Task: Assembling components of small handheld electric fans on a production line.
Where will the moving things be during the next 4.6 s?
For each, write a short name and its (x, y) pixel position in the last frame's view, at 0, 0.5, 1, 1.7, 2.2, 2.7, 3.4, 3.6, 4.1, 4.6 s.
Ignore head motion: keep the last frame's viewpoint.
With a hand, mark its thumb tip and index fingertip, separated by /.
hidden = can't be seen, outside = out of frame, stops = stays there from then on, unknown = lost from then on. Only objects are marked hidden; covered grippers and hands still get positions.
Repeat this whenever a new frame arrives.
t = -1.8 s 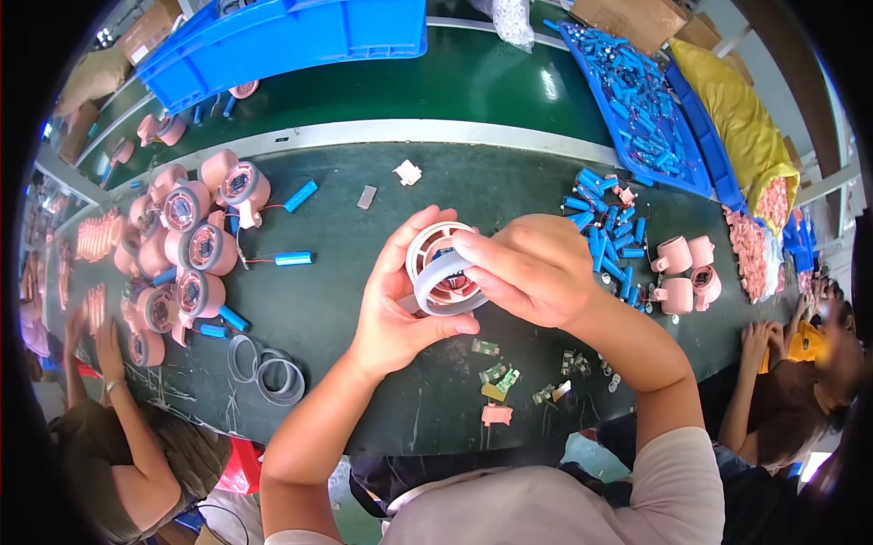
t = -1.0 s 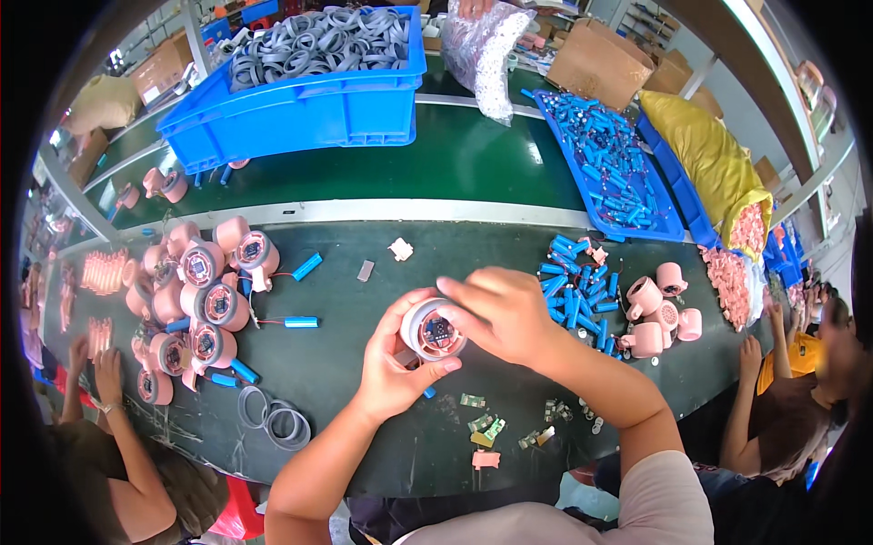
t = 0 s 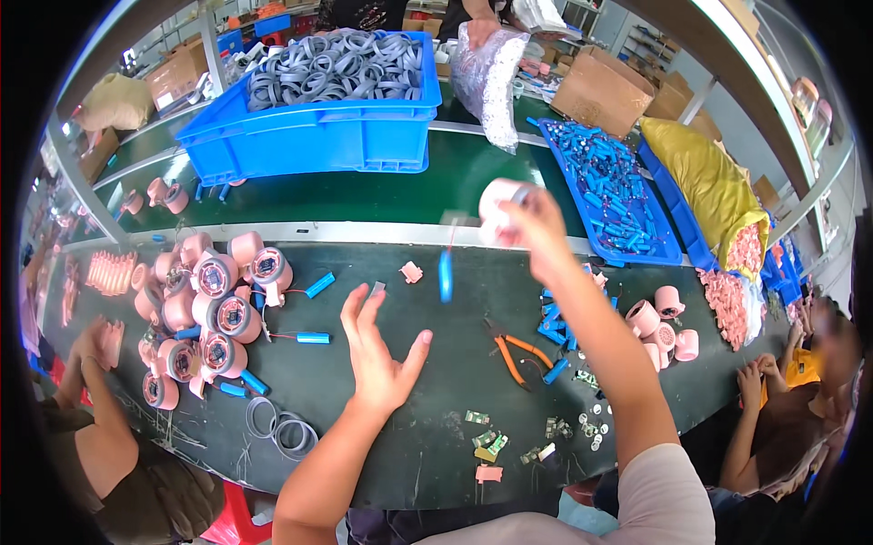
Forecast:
pink fan housing with wired blue battery: (505, 211) (423, 166) stops
gray plastic ring: (520, 204) (425, 155) stops
pink fan housing with circuit board: (649, 357) (649, 357) (649, 357) (646, 359) (420, 388) (439, 380) (473, 352) (477, 367) (466, 393) (425, 407)
gray plastic ring: (296, 439) (296, 439) (296, 439) (296, 439) (296, 439) (299, 435) (515, 357) (514, 382) (490, 408) (478, 415)
left hand: (426, 337)/(383, 290) (427, 350)/(418, 315) (425, 348)/(423, 320) (441, 342)/(445, 311) (459, 340)/(485, 298) (499, 374)/(492, 319) (482, 370)/(457, 312) (494, 418)/(475, 331) (494, 442)/(466, 348) (475, 448)/(440, 368)
right hand: (497, 205)/(504, 194) (612, 154)/(616, 156) (679, 219)/(685, 204) (634, 349)/(664, 339) (467, 366)/(484, 329) (287, 434)/(281, 416) (526, 347)/(515, 333) (550, 383)/(548, 381) (497, 418)/(505, 387) (479, 417)/(478, 390)

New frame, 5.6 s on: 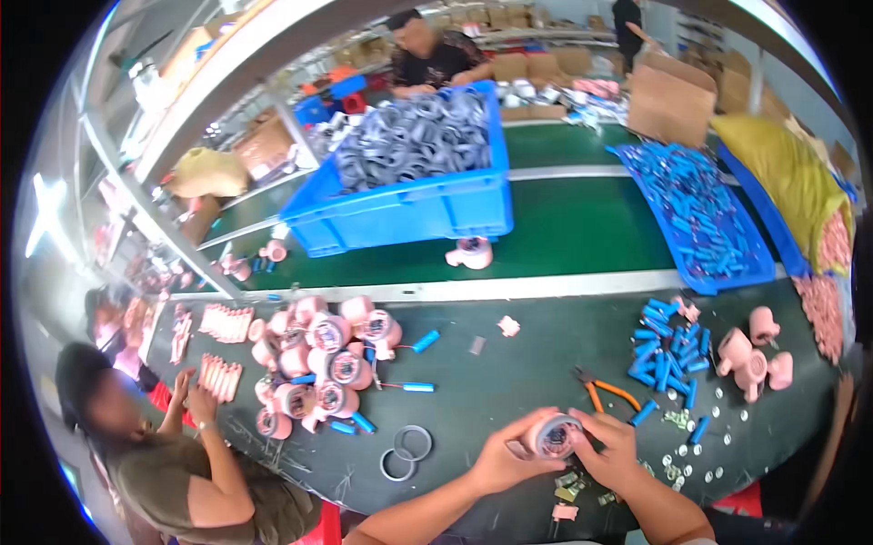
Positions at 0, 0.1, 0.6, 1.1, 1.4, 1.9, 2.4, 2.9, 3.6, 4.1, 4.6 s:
pink fan housing with circuit board: (552, 437) (546, 439) (545, 431) (542, 432) (539, 427) (533, 426) (530, 429) (531, 426) (537, 430) stops
gray plastic ring: (558, 437) (551, 439) (550, 431) (546, 431) (642, 383) (622, 416) (602, 443) (603, 431) stops
left hand: (559, 464)/(555, 410) (556, 466)/(551, 411) (559, 458)/(552, 404) (556, 458)/(546, 405) (552, 455)/(539, 397) (545, 449)/(537, 395) (539, 447)/(531, 397) (544, 446)/(536, 394) (547, 451)/(541, 400) stops
right hand: (570, 434)/(571, 412) (566, 435)/(566, 413) (563, 426)/(560, 404) (555, 429)/(555, 402) (631, 373)/(634, 342) (854, 329)/(853, 317) (599, 440)/(588, 432) (605, 428)/(588, 417) (604, 428)/(587, 414) (599, 428)/(586, 410) (603, 426)/(591, 408)

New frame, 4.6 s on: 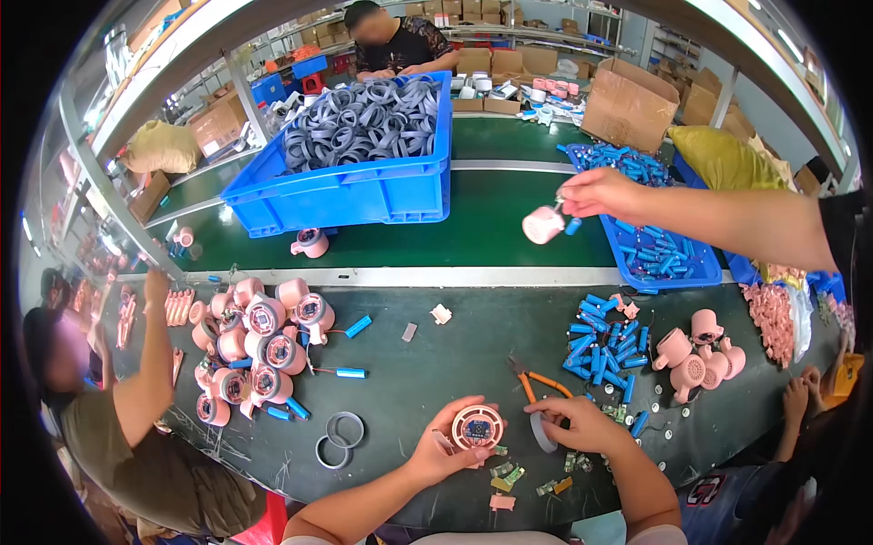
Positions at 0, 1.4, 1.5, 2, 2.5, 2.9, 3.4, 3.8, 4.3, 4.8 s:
pink fan housing with circuit board: (477, 428) (452, 429) (453, 428) (454, 426) (454, 420) (477, 416) (480, 424) (474, 418) (475, 441) (469, 443)
gray plastic ring: (543, 431) (521, 433) (522, 433) (520, 430) (538, 401) (496, 423) (472, 443) (472, 436) (486, 464) (486, 465)
left hand: (488, 450)/(481, 399) (464, 457)/(450, 397) (463, 457)/(451, 396) (465, 455)/(452, 394) (470, 445)/(446, 384) (490, 462)/(467, 380) (493, 474)/(479, 388) (485, 465)/(470, 383) (492, 489)/(498, 408) (489, 498)/(498, 422)
right hand: (540, 427)/(528, 409) (526, 430)/(517, 415) (525, 430)/(516, 414) (523, 427)/(515, 411) (542, 395)/(530, 370) (508, 417)/(497, 386) (478, 464)/(470, 426) (482, 448)/(467, 424) (486, 464)/(476, 451) (481, 458)/(486, 456)

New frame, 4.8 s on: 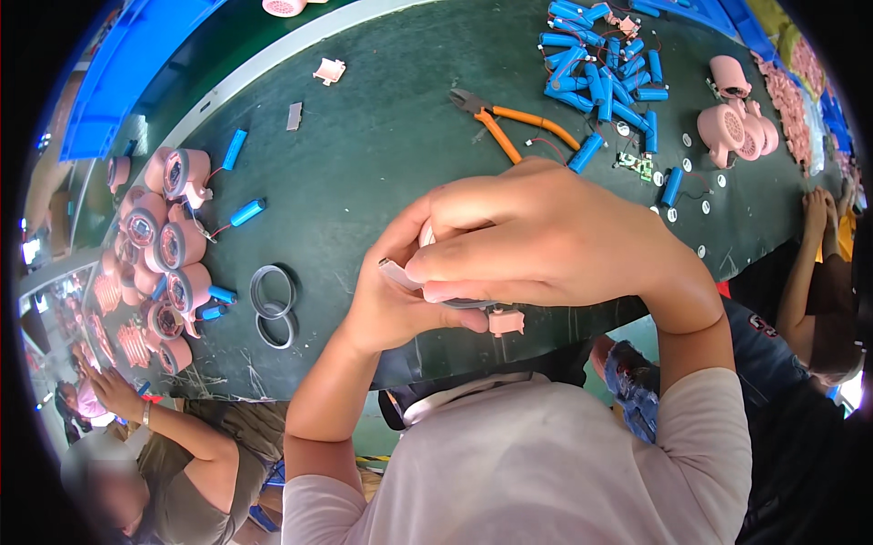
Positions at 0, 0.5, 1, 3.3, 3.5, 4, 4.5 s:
pink fan housing with circuit board: (428, 248) (440, 242) (435, 222) (448, 192) (443, 177) stops
gray plastic ring: (461, 300) (463, 244) (447, 218) (450, 188) (445, 173) stops
left hand: (486, 333)/(466, 199) (478, 310)/(434, 186) (482, 269)/(438, 183) (463, 229)/(422, 169) (457, 216)/(408, 156) (456, 234)/(451, 211) (465, 256)/(479, 227)
right hand: (446, 293)/(457, 278) (437, 229)/(440, 152) (396, 220)/(401, 199) (500, 138)/(504, 116) (650, 33)/(658, 34) (621, 37)/(622, 35) (682, 14)/(673, 14)

